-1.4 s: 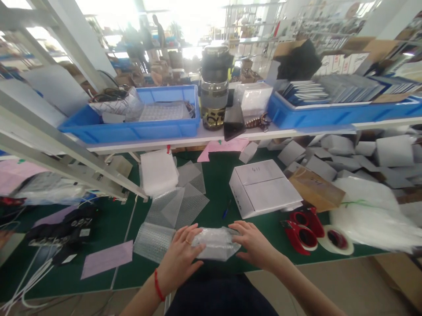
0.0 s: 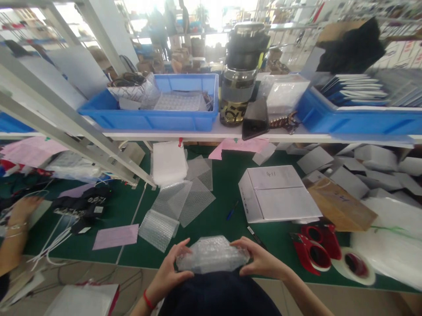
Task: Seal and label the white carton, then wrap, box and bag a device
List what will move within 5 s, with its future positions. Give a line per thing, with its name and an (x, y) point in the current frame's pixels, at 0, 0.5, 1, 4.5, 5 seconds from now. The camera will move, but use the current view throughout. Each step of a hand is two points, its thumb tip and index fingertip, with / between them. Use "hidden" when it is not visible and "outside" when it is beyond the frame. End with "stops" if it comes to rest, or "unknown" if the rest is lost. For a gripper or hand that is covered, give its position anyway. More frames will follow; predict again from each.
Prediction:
red tape dispenser: (311, 253) (311, 253) (311, 253) (323, 245) (312, 253)
left hand: (194, 268)/(189, 243) (193, 250)/(194, 262) (205, 261)/(209, 253) unknown
right hand: (238, 272)/(231, 245) (233, 244)/(234, 255) (236, 247)/(240, 249) (312, 246)/(313, 245) (298, 255)/(297, 253)

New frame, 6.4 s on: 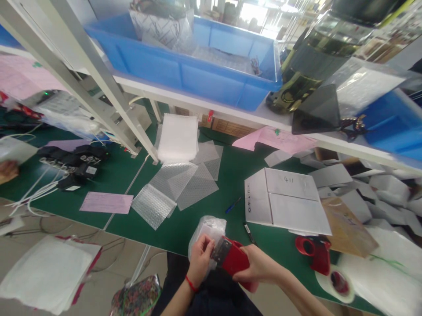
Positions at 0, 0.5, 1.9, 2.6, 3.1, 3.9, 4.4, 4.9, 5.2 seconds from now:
box wrapped in clear plastic: (206, 241) (207, 244) (205, 248) (207, 239) (196, 236) (194, 238) (191, 238) (194, 245) (191, 242)
red tape dispenser: (234, 261) (257, 273) (236, 258) (246, 263) (224, 249) (238, 255) (224, 249) (221, 257) (215, 256)
left hand: (215, 239)/(211, 250) (213, 239)/(210, 246) (199, 238)/(195, 241) (211, 225)/(205, 222) (193, 213)/(193, 215) (183, 219)/(183, 217) (181, 219)/(183, 218) (183, 221)/(186, 224) (188, 229)/(191, 226)
right hand: (236, 280)/(242, 269) (259, 286)/(265, 281) (231, 264)/(239, 261) (244, 268)/(253, 270) (217, 247)/(224, 247) (228, 253)/(237, 254) (215, 245)/(224, 248) (212, 253)/(224, 260) (204, 253)/(215, 255)

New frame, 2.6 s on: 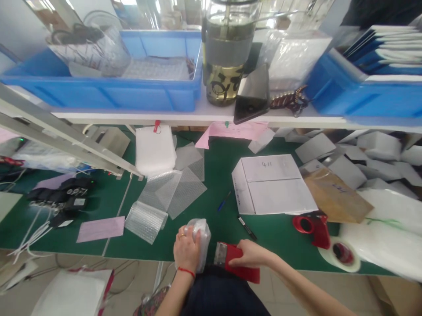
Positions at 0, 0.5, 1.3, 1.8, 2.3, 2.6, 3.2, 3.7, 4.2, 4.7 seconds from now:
box wrapped in clear plastic: (196, 245) (186, 244) (188, 245) (186, 246) (189, 252) (183, 251) (176, 251) (182, 248) (186, 248) (186, 246)
red tape dispenser: (236, 260) (217, 250) (229, 253) (219, 250) (210, 261) (203, 260) (208, 255) (198, 257) (224, 255) (217, 252)
left hand: (197, 230)/(193, 228) (179, 223)/(181, 224) (174, 229)/(176, 227) (173, 229)/(176, 227) (175, 232)/(180, 233) (177, 239)/(181, 234) (167, 236)/(172, 234) (169, 236)/(174, 232) (170, 236)/(174, 234) (182, 258)/(193, 237)
right hand: (233, 265)/(243, 266) (209, 250)/(218, 248) (219, 254)/(230, 252) (209, 248)/(219, 248) (201, 258)/(213, 262) (191, 260)/(205, 259) (198, 255)/(210, 253) (188, 256)/(199, 252) (215, 252)/(225, 251) (210, 250)/(219, 247)

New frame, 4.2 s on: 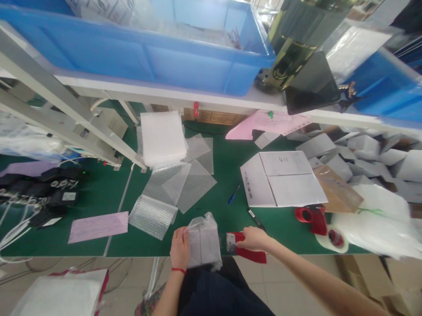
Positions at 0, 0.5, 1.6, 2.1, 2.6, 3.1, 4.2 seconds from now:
box wrapped in clear plastic: (203, 242) (202, 240) (200, 243) (209, 240) (193, 251) (189, 250) (196, 241)
red tape dispenser: (245, 247) (235, 244) (236, 246) (240, 244) (211, 255) (234, 249) (209, 258)
left hand: (186, 231)/(187, 228) (198, 252)/(208, 231) (212, 258)/(217, 226) (206, 259)/(208, 226) (180, 234)/(184, 225) (181, 230)/(185, 229) (184, 232)/(186, 224)
right hand: (236, 244)/(244, 242) (228, 243)/(235, 239) (229, 244)/(236, 242) (229, 244)/(240, 243) (199, 255)/(212, 249) (224, 248)/(235, 247) (198, 254)/(206, 250)

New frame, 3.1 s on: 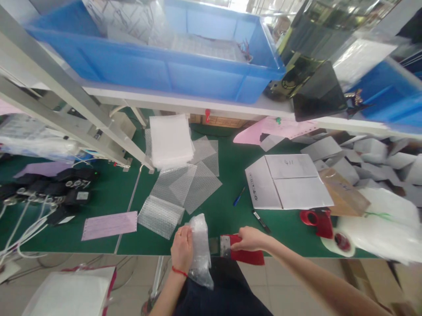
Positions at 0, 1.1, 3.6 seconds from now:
box wrapped in clear plastic: (198, 249) (203, 241) hidden
red tape dispenser: (241, 249) (216, 257) (228, 232)
right hand: (232, 248)/(242, 248) (207, 253)/(213, 250) (225, 229)/(225, 231)

